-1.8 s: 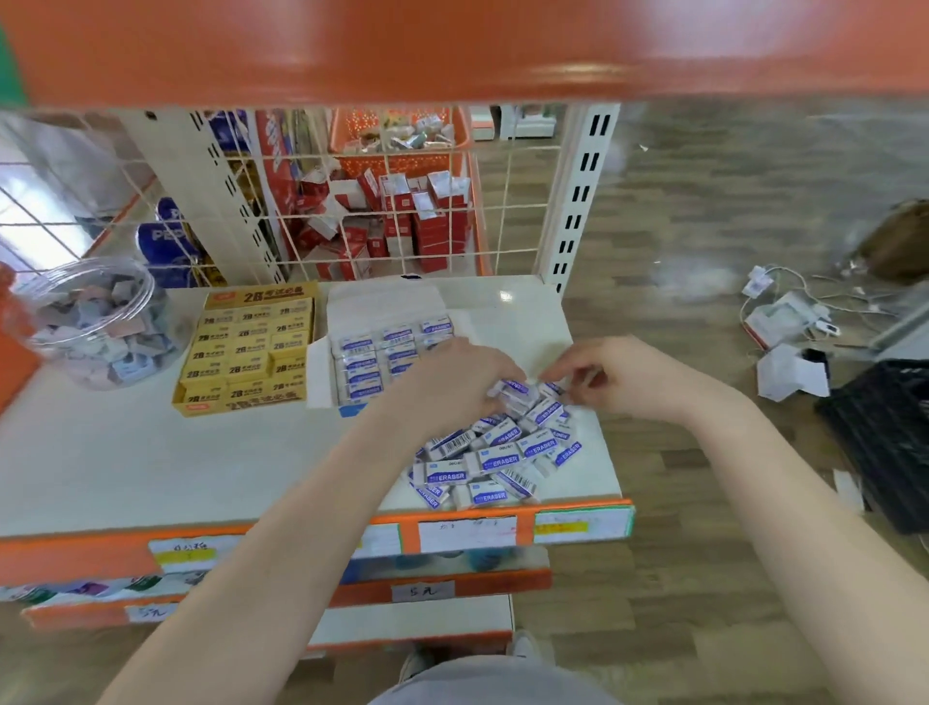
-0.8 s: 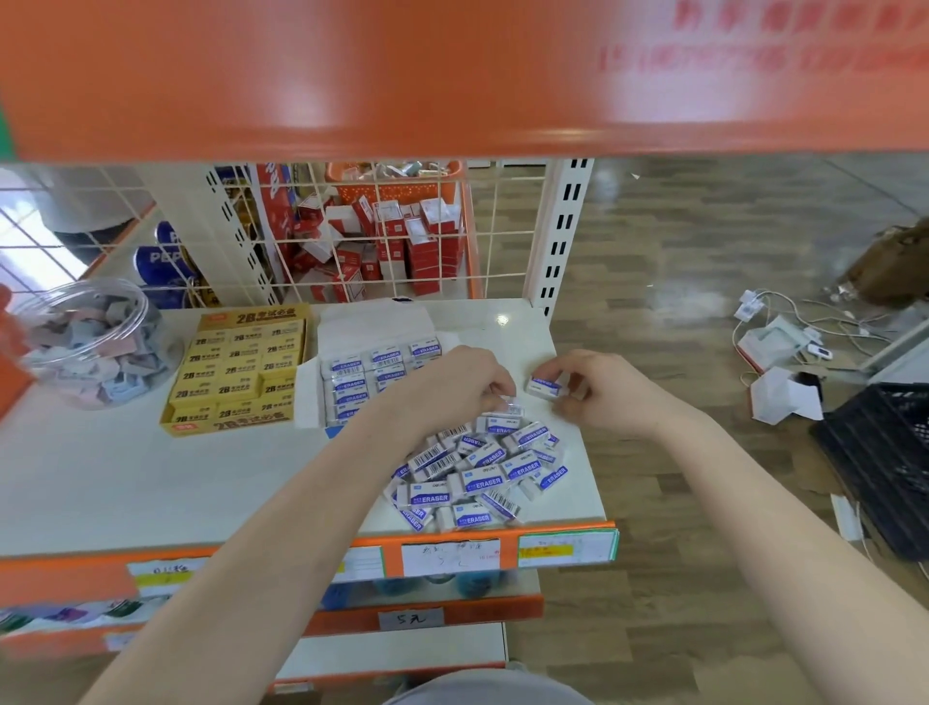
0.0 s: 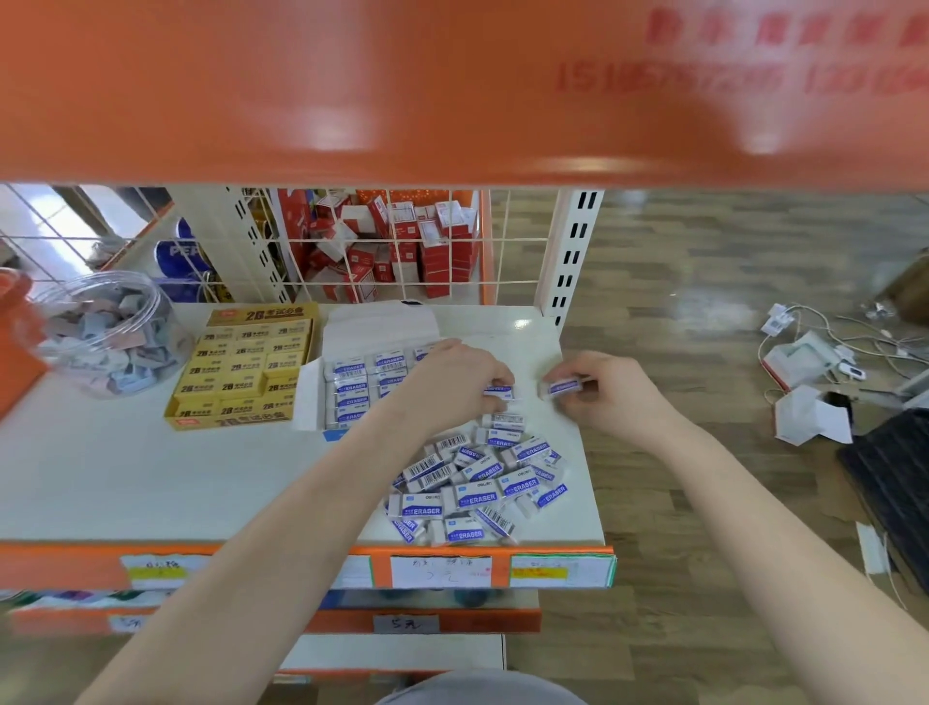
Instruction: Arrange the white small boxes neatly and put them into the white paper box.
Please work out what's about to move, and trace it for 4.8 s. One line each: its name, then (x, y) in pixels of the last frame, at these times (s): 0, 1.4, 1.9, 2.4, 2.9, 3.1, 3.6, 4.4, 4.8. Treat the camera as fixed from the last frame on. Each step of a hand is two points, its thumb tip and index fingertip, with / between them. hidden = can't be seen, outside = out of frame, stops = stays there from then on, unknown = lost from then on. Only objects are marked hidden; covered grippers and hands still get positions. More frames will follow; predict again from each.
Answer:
small white and blue eraser: (562, 387) (328, 378) (309, 382) (351, 365) (363, 366) (363, 368) (400, 371) stops
small white and blue eraser: (498, 392) (300, 392) (305, 376) (337, 376) (351, 371) (353, 372) (391, 367) (348, 372) (348, 372)
small white and blue eraser: hidden hidden hidden hidden hidden hidden (502, 423) (511, 408) (530, 395)
small white and blue eraser: hidden hidden hidden hidden hidden hidden (502, 438) (490, 425) (507, 418)
left hand: (509, 394)/(516, 370) (304, 402)/(311, 380) (316, 385)/(310, 363) (352, 378)/(342, 354) (345, 375)/(347, 355) (345, 373)/(347, 357) (395, 370)/(394, 343) (506, 436)/(507, 416) (515, 423)/(526, 393)
right hand: (564, 402)/(544, 385) (349, 382)/(352, 378) (328, 381)/(314, 365) (386, 371)/(375, 348) (394, 374)/(397, 372) (391, 371)/(391, 367) (465, 351)/(450, 349) (525, 402)/(505, 392) (536, 403)/(528, 387)

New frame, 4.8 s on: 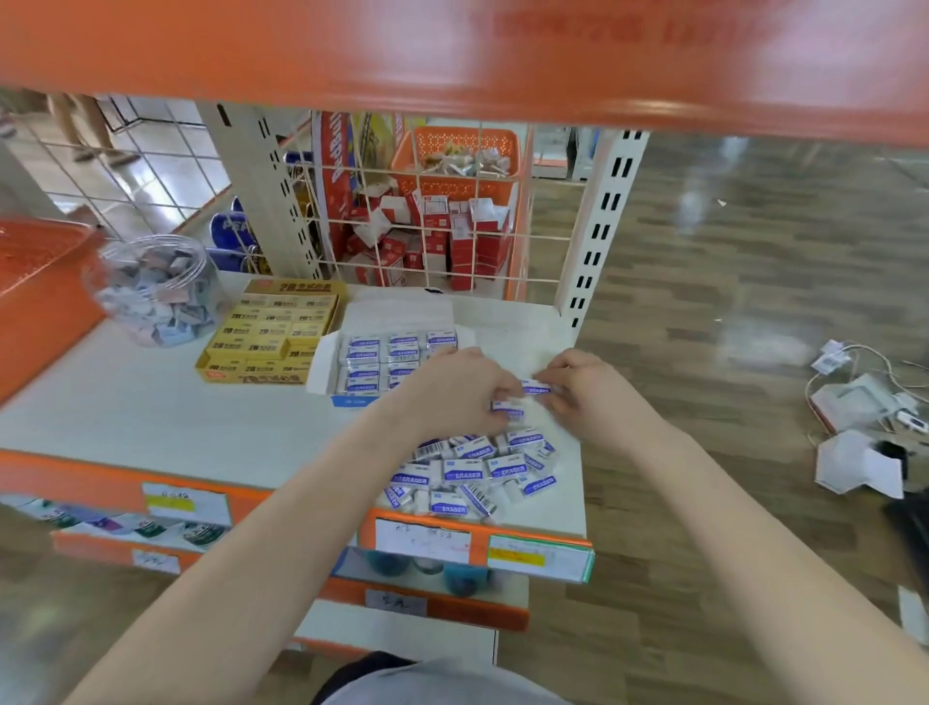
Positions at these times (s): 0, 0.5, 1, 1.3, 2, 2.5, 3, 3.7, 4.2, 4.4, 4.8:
small white and blue eraser: (534, 388) (505, 353) (440, 344) (434, 344) (405, 350) hidden hidden hidden hidden hidden hidden
small white and blue eraser: (507, 407) (457, 346) (376, 343) (371, 350) (378, 348) (362, 365) stops
small white and blue eraser: hidden hidden hidden hidden hidden hidden hidden (520, 436) (531, 437) (526, 415) (506, 381)
small white and blue eraser: hidden hidden hidden hidden hidden hidden hidden (536, 454) (536, 454) (535, 438) (526, 437)
left hand: (514, 412)/(530, 386) (455, 361)/(465, 325) (369, 356)/(383, 324) (363, 364)/(382, 335) (370, 363)/(376, 335) (354, 393)/(344, 330) (354, 388)/(348, 331) (494, 428)/(498, 408) (530, 446)/(534, 420) (521, 422)/(531, 408) (504, 391)/(513, 372)
right hand: (539, 397)/(534, 381) (512, 359)/(506, 339) (450, 333)/(441, 323) (448, 338)/(442, 334) (385, 358)/(366, 330) (369, 372)/(367, 357) (364, 365)/(357, 360) (491, 370)/(475, 366) (542, 453)/(528, 433) (539, 456)/(538, 431) (529, 457)/(525, 433)

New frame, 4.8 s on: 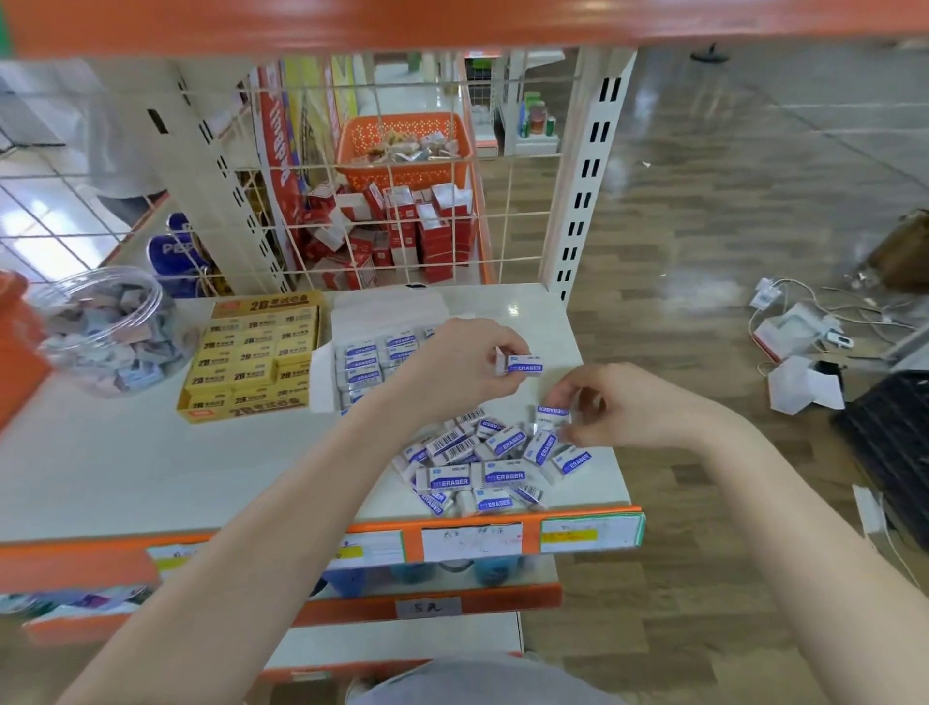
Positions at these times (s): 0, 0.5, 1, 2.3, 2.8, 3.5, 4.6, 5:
small white and blue eraser: (524, 363) (431, 352) (362, 378) (373, 355) (373, 356) (372, 356) (383, 375) (360, 394)
small white and blue eraser: (552, 416) (528, 390) (463, 335) (443, 335) (448, 347) (445, 357) hidden hidden
left hand: (523, 374)/(526, 354) (429, 363)/(429, 338) (361, 384)/(362, 357) (373, 355)/(369, 335) (372, 356)/(369, 335) (371, 358)/(367, 336) (362, 412)/(349, 356) (351, 413)/(343, 360)
right hand: (559, 436)/(548, 412) (534, 397)/(526, 387) (469, 320)/(433, 324) (447, 339)/(436, 321) (450, 345)/(440, 332) (441, 358)/(442, 346) (384, 382)/(373, 368) (363, 393)/(365, 391)

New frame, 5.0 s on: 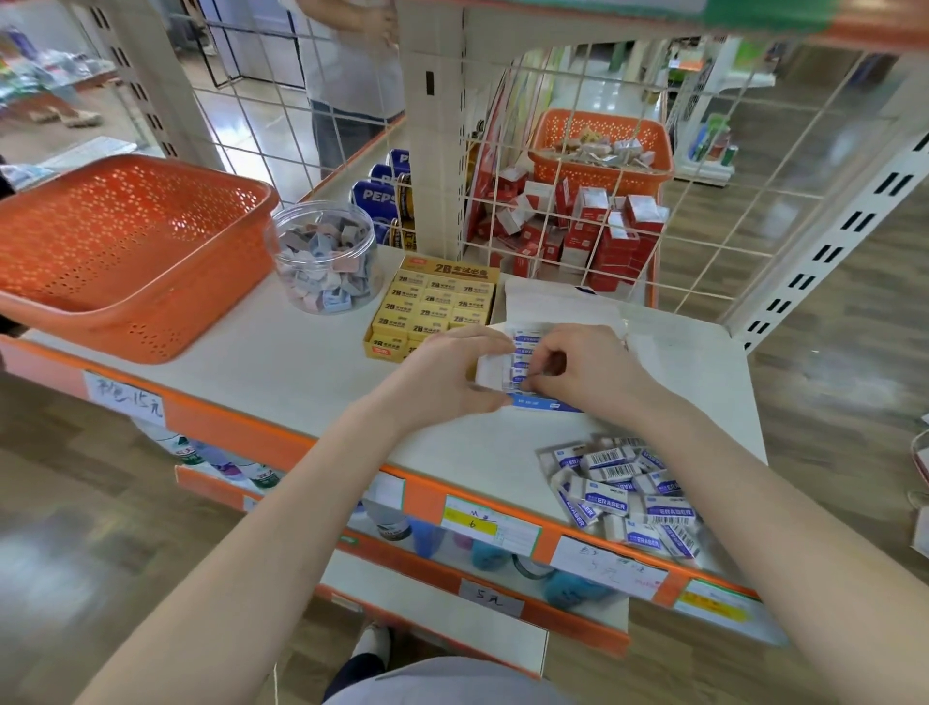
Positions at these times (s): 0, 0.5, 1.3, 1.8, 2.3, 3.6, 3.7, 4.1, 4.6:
small white and blue eraser: hidden (604, 457) (621, 450) (626, 410) (638, 434) (508, 344) stops
small white and blue eraser: hidden hidden (671, 479) (671, 479) (707, 468) (576, 367) (576, 367) (588, 381) (570, 381)
left hand: (510, 395)/(513, 343) (524, 389)/(528, 349) (616, 467)/(662, 444) (622, 428)/(671, 395) (645, 453)/(673, 415) (502, 354)/(516, 325) stops
right hand: (525, 381)/(530, 379) (565, 374)/(546, 372) (668, 489)/(662, 470) (681, 495)/(663, 463) (714, 475)/(697, 459) (575, 369)/(580, 357) (575, 367)/(580, 356) (595, 386)/(604, 379) (572, 390)/(579, 384)

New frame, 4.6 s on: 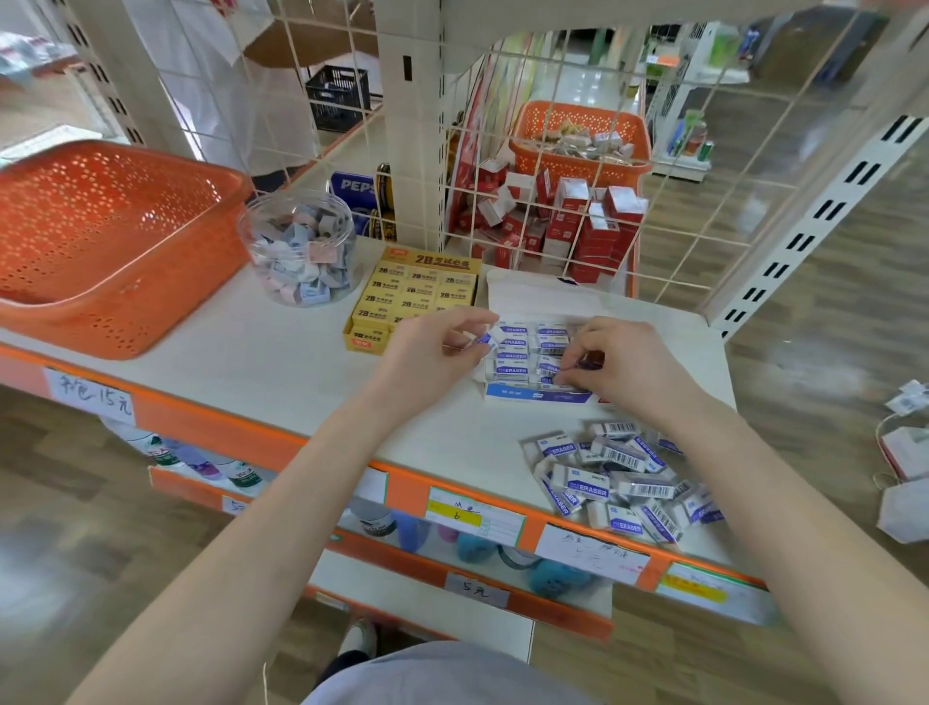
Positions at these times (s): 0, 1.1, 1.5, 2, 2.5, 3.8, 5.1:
small white and blue eraser: (488, 337) (492, 335) (493, 334) (526, 364) (519, 348) (510, 338) (512, 339)
small white and blue eraser: (553, 371) (592, 326) (581, 338) (582, 382) (577, 383) (555, 367) (594, 346)
left hand: (485, 345)/(495, 315) (489, 343)/(498, 314) (490, 342)/(503, 314) (520, 373)/(543, 357) (513, 347)/(528, 334) (509, 331)/(516, 317) (508, 337)/(514, 319)
right hand: (555, 380)/(562, 374) (596, 332)/(598, 319) (583, 340)/(580, 323) (582, 387)/(577, 374) (589, 377)/(594, 371) (555, 363)/(560, 343) (590, 354)/(581, 336)

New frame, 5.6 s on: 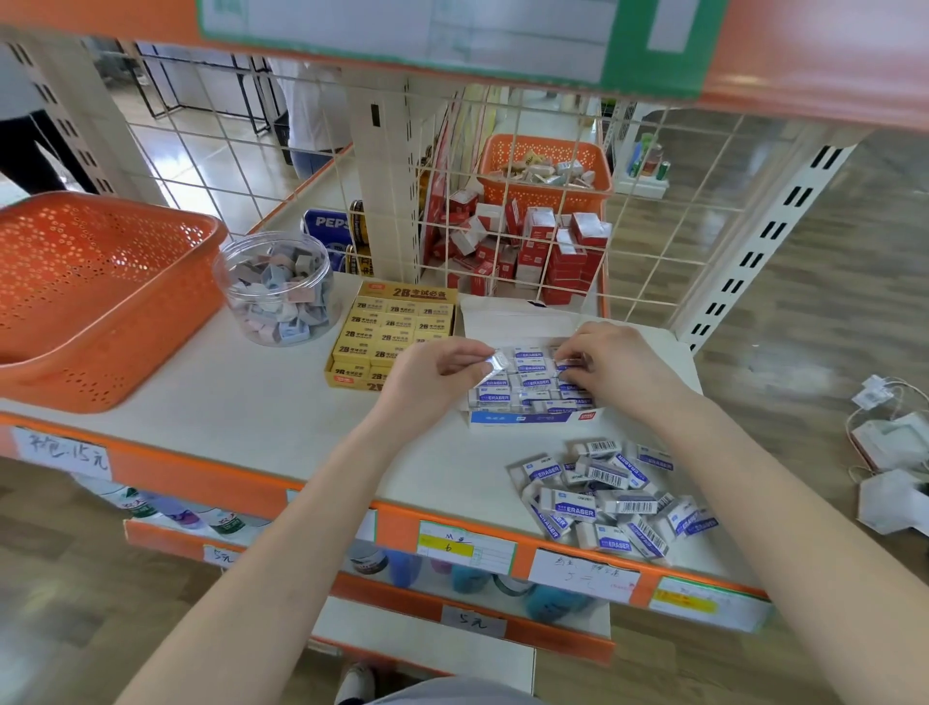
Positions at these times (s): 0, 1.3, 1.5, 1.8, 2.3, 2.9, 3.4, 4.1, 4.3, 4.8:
small white and blue eraser: (492, 365) (531, 351) (517, 371) (509, 372) (507, 374) (500, 373) (491, 383) (502, 388) stops
small white and blue eraser: (569, 365) (578, 347) (574, 354) (578, 366) (581, 374) (571, 374) (540, 400) (540, 397) stops
left hand: (488, 365)/(492, 348) (542, 354)/(539, 343) (525, 378)/(528, 363) (522, 375)/(525, 365) (521, 376)/(524, 367) (524, 374)/(526, 370) (496, 392)/(499, 379) (509, 392)/(515, 368) (506, 390)/(505, 365) (521, 391)/(517, 379)
right hand: (561, 370)/(553, 355) (576, 357)/(569, 333) (587, 367)/(567, 334) (578, 369)/(563, 351) (578, 371)/(571, 357) (576, 372)/(568, 375) (554, 401)/(538, 391) (546, 399)/(534, 383) (541, 397)/(534, 377) (542, 397)/(533, 389)

